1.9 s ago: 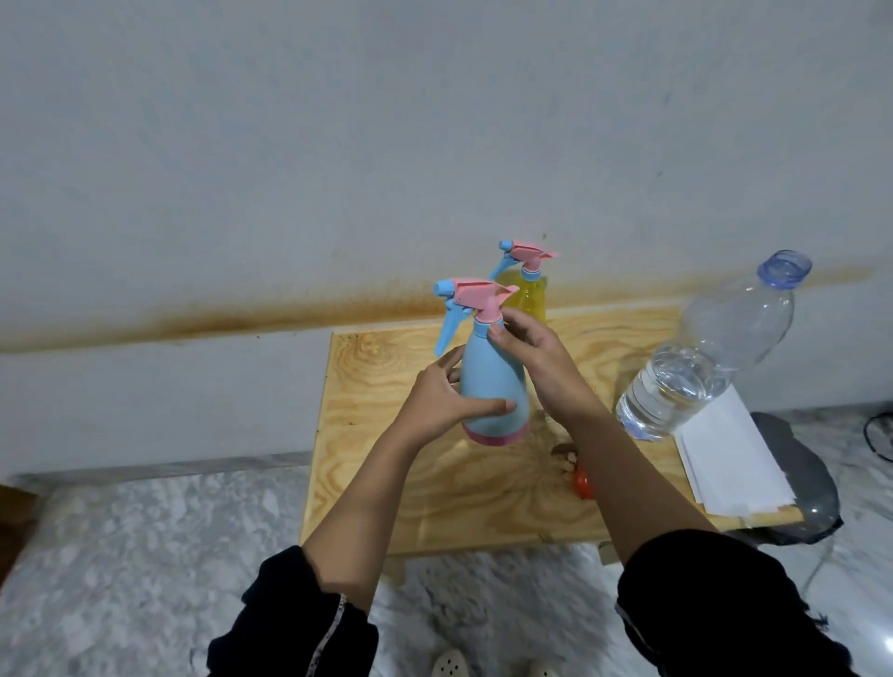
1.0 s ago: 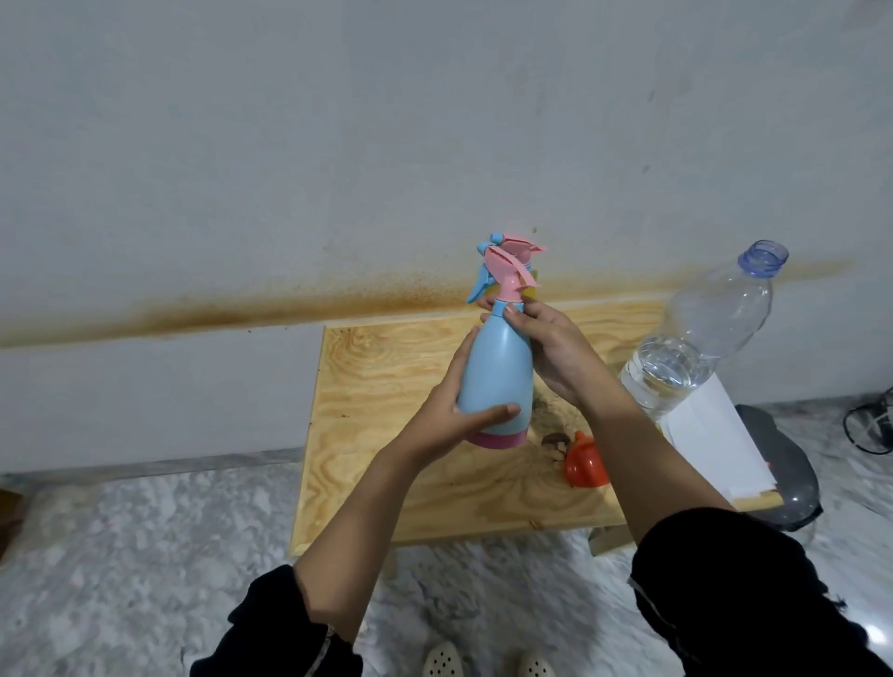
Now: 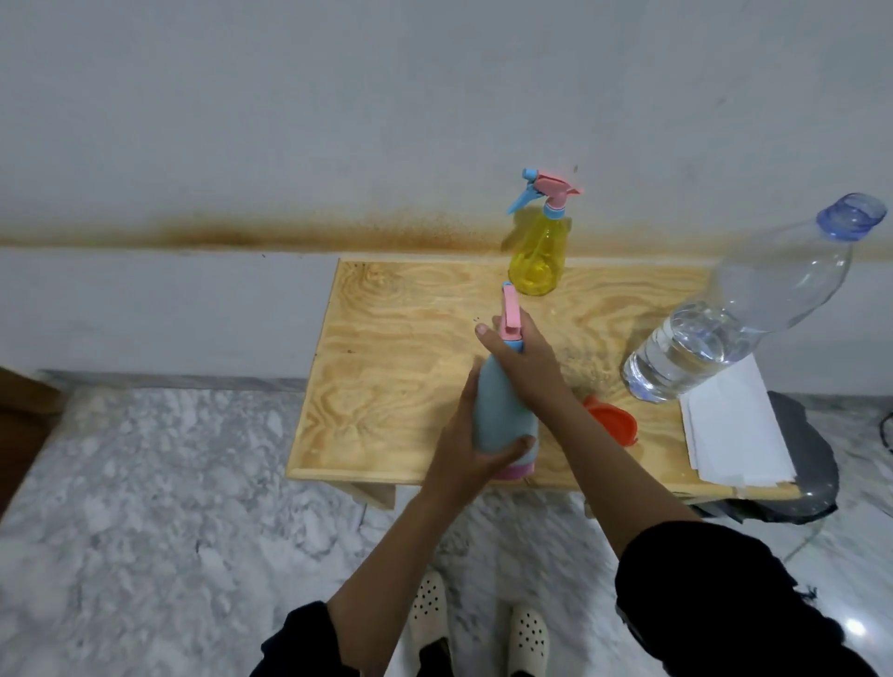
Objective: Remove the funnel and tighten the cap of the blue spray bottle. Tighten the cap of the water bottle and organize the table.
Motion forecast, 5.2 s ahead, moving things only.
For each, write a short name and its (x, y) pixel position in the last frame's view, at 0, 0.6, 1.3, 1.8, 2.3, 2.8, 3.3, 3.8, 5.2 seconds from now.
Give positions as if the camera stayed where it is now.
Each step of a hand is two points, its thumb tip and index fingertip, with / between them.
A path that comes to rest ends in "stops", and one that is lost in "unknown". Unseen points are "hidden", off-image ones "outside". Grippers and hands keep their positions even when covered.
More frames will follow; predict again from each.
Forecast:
blue spray bottle with pink trigger head: (504, 395) (512, 446) (508, 445) (517, 425) (534, 364) (476, 258) (463, 237) (470, 240) (474, 246)
left hand: (536, 436)/(481, 361) (544, 480)/(475, 421) (550, 473)/(475, 419) (564, 455)/(485, 398) (550, 399)/(517, 338) (495, 286)/(469, 249) (471, 251)/(459, 228) (475, 255)/(462, 226) (541, 264)/(531, 240)
right hand: (478, 326)/(490, 328) (478, 382)/(498, 396) (470, 383)/(490, 394) (489, 374)/(508, 382) (522, 331)/(518, 314) (465, 264)/(481, 234) (461, 238)/(470, 218) (470, 242)/(487, 221) (547, 325)/(546, 304)

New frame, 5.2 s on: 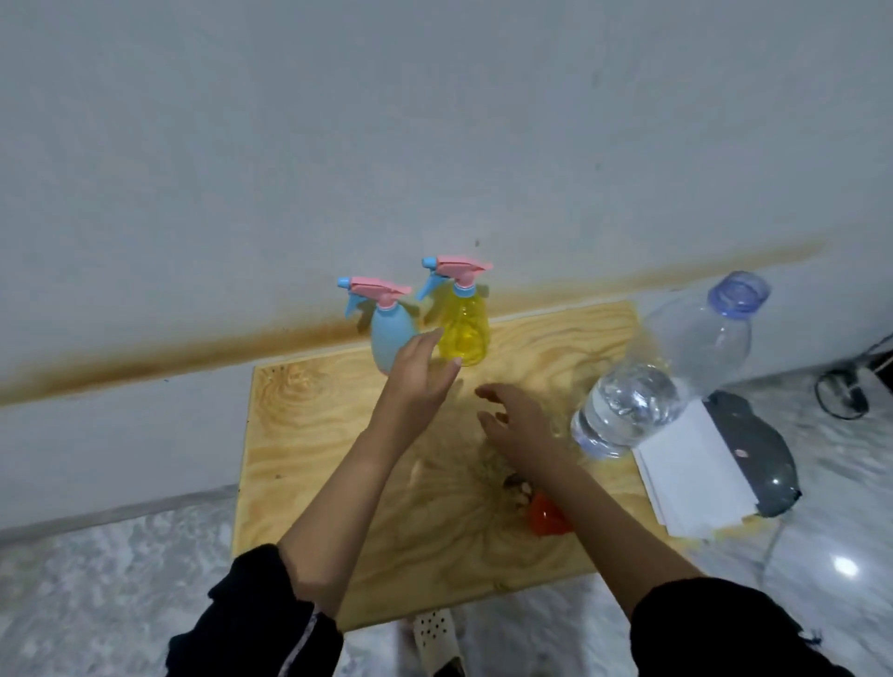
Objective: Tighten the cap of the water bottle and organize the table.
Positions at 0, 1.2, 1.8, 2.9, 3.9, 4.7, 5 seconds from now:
clear plastic water bottle: (666, 374) (669, 370) (676, 386) (671, 387) (673, 395) (665, 371) (664, 370)
blue bottle cap: hidden (641, 513) (747, 275) (722, 286) (716, 284) (703, 279) (702, 278)
red funnel: (547, 515) (547, 515) (547, 515) (547, 515) (547, 515) (582, 504) (584, 507)
left hand: (458, 356)/(445, 329) (730, 354)/(690, 283) (737, 358)/(697, 283) (728, 359)/(686, 284) (715, 369)/(675, 287) (607, 466)/(548, 464) (603, 480)/(562, 473)
right hand: (481, 412)/(477, 388) (628, 521)/(628, 494) (760, 288)/(754, 246) (727, 290)/(714, 254) (699, 292)/(717, 282) (672, 355)/(716, 284) (670, 353)/(716, 284)

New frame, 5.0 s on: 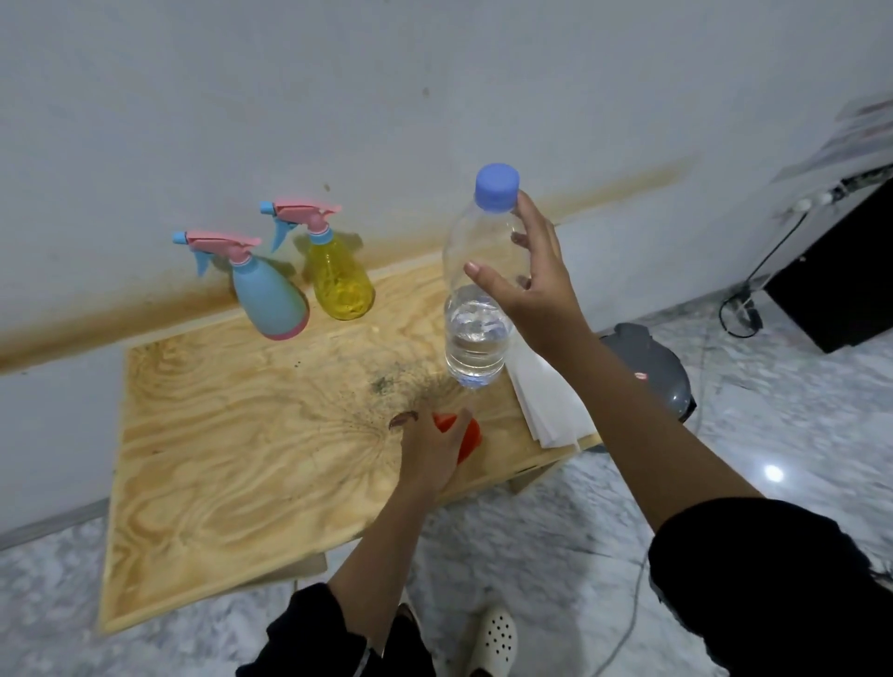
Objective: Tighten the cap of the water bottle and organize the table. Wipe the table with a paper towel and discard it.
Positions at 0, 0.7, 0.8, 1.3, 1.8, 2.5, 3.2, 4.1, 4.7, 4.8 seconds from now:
clear plastic water bottle: (483, 283) (479, 281) (478, 267) (478, 189) (475, 163) (473, 164) (469, 171) stops
blue bottle cap: (497, 186) (488, 169) (485, 144) (485, 84) (482, 62) stops
red funnel: (460, 434) (404, 373) (400, 349) (422, 277) (422, 272) (420, 273) (414, 280) stops
white paper towel: (553, 401) (553, 401) (553, 401) (553, 401) (553, 401) (553, 401) (553, 401) (558, 392) (577, 365) (575, 357)
left hand: (470, 405)/(441, 407) (427, 364)/(408, 346) (424, 341)/(406, 325) (443, 280)/(420, 257) (439, 283)/(416, 252) (432, 282)/(423, 259) (473, 287)/(460, 259) (585, 342)/(581, 350) (581, 313)/(581, 321) (574, 306)/(575, 312)
right hand: (470, 262)/(508, 190) (452, 303)/(503, 231) (449, 282)/(502, 220) (454, 200)/(505, 149) (457, 179)/(498, 131) (457, 199)/(482, 159) (534, 222)/(554, 184) (609, 377)/(603, 376) (618, 339)/(616, 334) (617, 331)/(613, 328)

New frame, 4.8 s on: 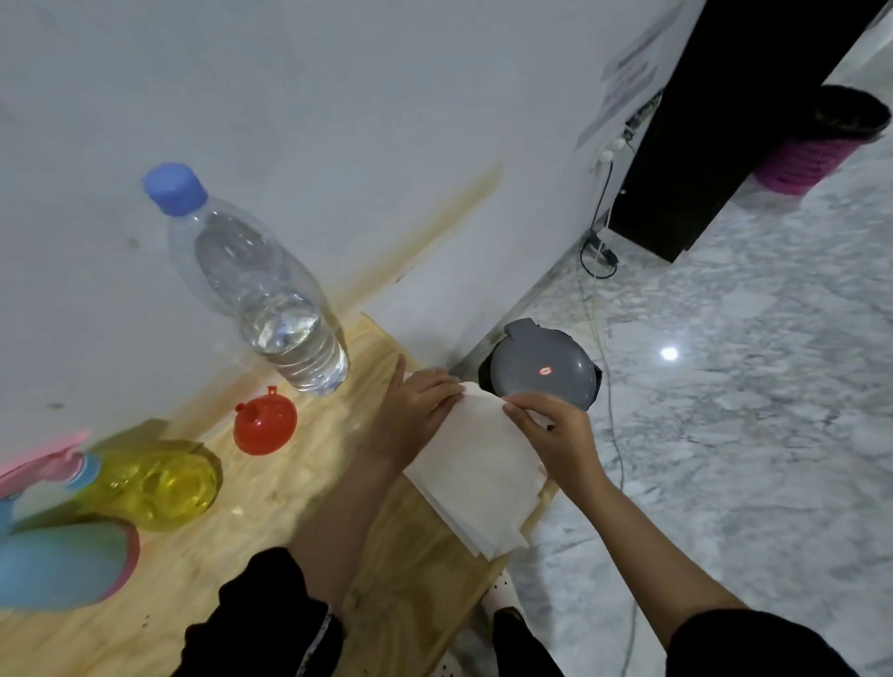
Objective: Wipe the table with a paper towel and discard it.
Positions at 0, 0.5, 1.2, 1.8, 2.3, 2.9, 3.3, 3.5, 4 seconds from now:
white paper towel: (477, 454) (420, 384) (199, 547) outside outside outside outside outside outside
left hand: (452, 393)/(456, 392) (357, 365)/(369, 358) (92, 654)/(100, 636) outside outside outside outside outside outside
right hand: (506, 408)/(501, 404) (445, 352)/(437, 348) (228, 518)/(203, 522) outside (81, 642)/(75, 637) outside/(75, 645) outside/(99, 618) outside/(100, 617) outside/(77, 632)

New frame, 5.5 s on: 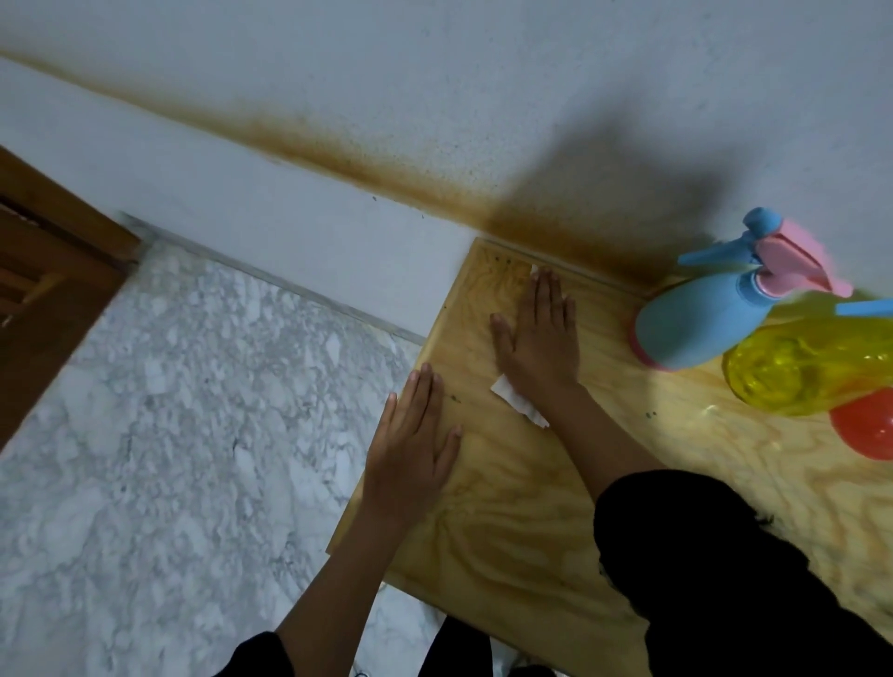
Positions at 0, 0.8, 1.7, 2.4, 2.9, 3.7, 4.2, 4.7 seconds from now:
white paper towel: (525, 391) (521, 398) (533, 504) (587, 583) outside outside hidden hidden
left hand: (459, 423)/(435, 376) (454, 445)/(426, 395) (476, 521)/(433, 459) (525, 561)/(488, 502) outside outside unknown
right hand: (499, 314)/(539, 274) (502, 418)/(498, 345) (533, 519)/(509, 464) (611, 597)/(587, 548) outside outside unknown

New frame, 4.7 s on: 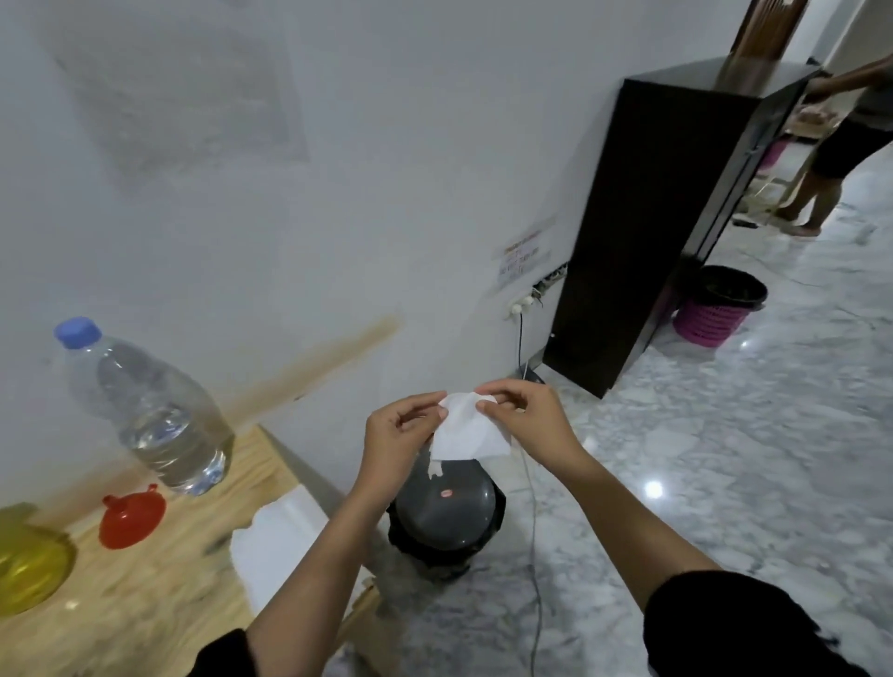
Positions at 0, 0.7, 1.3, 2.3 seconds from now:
white paper towel: (467, 429) (454, 368) (466, 351) (468, 505)
left hand: (442, 413)/(442, 394) (435, 354)/(437, 340) (450, 339)/(454, 328) (459, 497)/(462, 489)
right hand: (478, 404)/(473, 393) (462, 349)/(459, 340) (471, 330)/(468, 326) (470, 491)/(468, 492)

